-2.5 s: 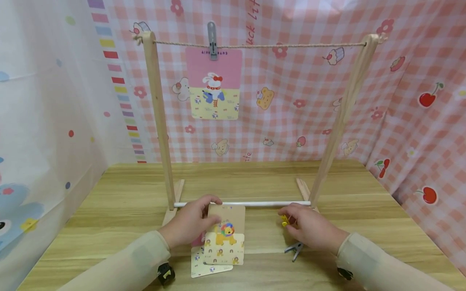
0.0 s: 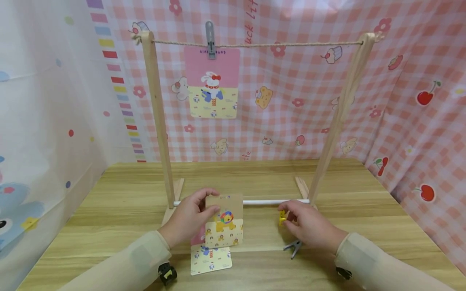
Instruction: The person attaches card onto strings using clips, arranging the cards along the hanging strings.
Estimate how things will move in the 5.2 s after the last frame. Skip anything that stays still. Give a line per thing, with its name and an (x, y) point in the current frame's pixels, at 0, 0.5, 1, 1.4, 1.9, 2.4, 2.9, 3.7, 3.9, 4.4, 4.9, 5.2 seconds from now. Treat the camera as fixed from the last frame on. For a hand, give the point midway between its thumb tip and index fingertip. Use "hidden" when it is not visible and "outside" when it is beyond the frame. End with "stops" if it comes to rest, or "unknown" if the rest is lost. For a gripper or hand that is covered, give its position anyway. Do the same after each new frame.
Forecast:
tan lion card: (224, 221) (224, 217) (227, 207) (228, 199) (229, 192) (233, 182) (237, 166) (250, 133) (252, 128) (260, 114) (261, 96) (262, 87)
yellow clothespin: (282, 217) (280, 211) (279, 208) (279, 207) (279, 204) (281, 194) (286, 172) (284, 140) (284, 131) (286, 103) (290, 75) (294, 59)
left hand: (220, 199) (222, 196) (225, 191) (226, 183) (226, 182) (229, 177) (232, 159) (243, 127) (246, 122) (252, 105) (253, 88) (254, 80)
right hand: (277, 213) (276, 207) (276, 205) (275, 204) (276, 202) (278, 192) (284, 171) (286, 141) (286, 133) (290, 106) (295, 79) (297, 64)

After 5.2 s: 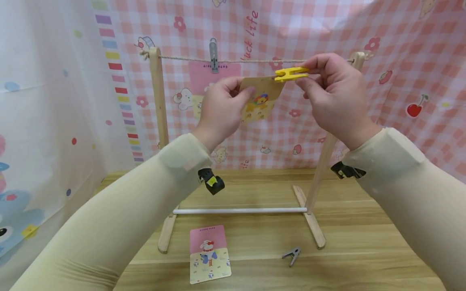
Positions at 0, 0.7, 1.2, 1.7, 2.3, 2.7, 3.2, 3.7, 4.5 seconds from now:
tan lion card: (261, 99) (260, 85) (257, 85) (256, 87) (254, 92) (255, 95) (256, 97) stops
yellow clothespin: (291, 74) (283, 58) (279, 61) (273, 68) (269, 76) (269, 79) stops
left hand: (253, 92) (252, 79) (250, 78) (249, 81) (248, 87) (248, 89) (249, 92) stops
right hand: (294, 78) (287, 62) (283, 64) (277, 71) (271, 78) stops

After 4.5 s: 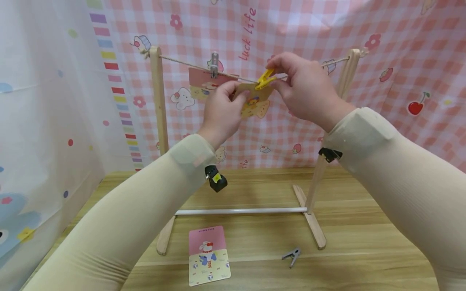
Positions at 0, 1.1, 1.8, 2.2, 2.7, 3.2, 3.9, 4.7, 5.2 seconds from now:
tan lion card: (254, 99) (255, 97) (254, 97) (253, 99) (265, 98) stops
yellow clothespin: (265, 79) (266, 77) (268, 70) (269, 68) (266, 57) stops
left hand: (248, 94) (248, 91) (245, 97) (242, 106) (239, 117) (235, 131) (235, 175) (226, 216) (222, 223)
right hand: (266, 78) (266, 76) (267, 68) (267, 67) (274, 69) (276, 98) (268, 163) (285, 222) (290, 234)

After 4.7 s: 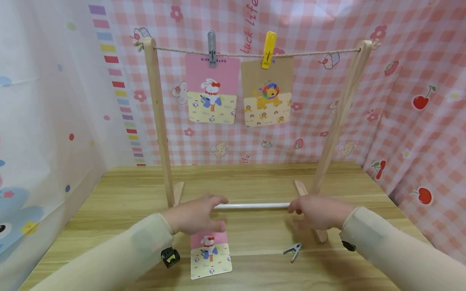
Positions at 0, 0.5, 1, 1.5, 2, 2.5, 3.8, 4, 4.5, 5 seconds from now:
left hand: (228, 211) (223, 219) (221, 225) (220, 228) stops
right hand: (287, 218) (291, 230) stops

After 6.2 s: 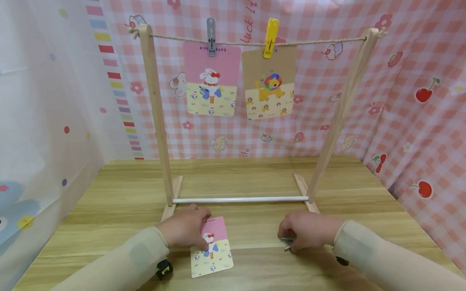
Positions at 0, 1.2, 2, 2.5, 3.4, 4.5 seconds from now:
pink rabbit card: (211, 246) (214, 242) (223, 214) (236, 190) (270, 141) (307, 94)
gray clothespin: (288, 243) (286, 226) (287, 196) (290, 174) (304, 139) (335, 75)
left hand: (210, 227) (214, 220) (225, 191) (237, 178) (256, 138) (292, 86)
right hand: (283, 242) (281, 224) (282, 194) (290, 174) (307, 140) (339, 78)

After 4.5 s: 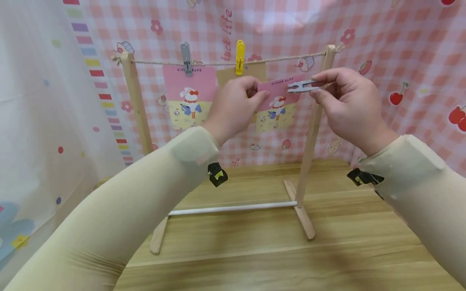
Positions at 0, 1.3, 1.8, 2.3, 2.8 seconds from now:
pink rabbit card: (277, 104) (280, 90) (276, 91) stops
gray clothespin: (302, 86) (299, 58) (294, 63) stops
left hand: (265, 98) (270, 81) (268, 82) stops
right hand: (305, 89) (303, 61) (296, 63) (293, 66) (291, 68)

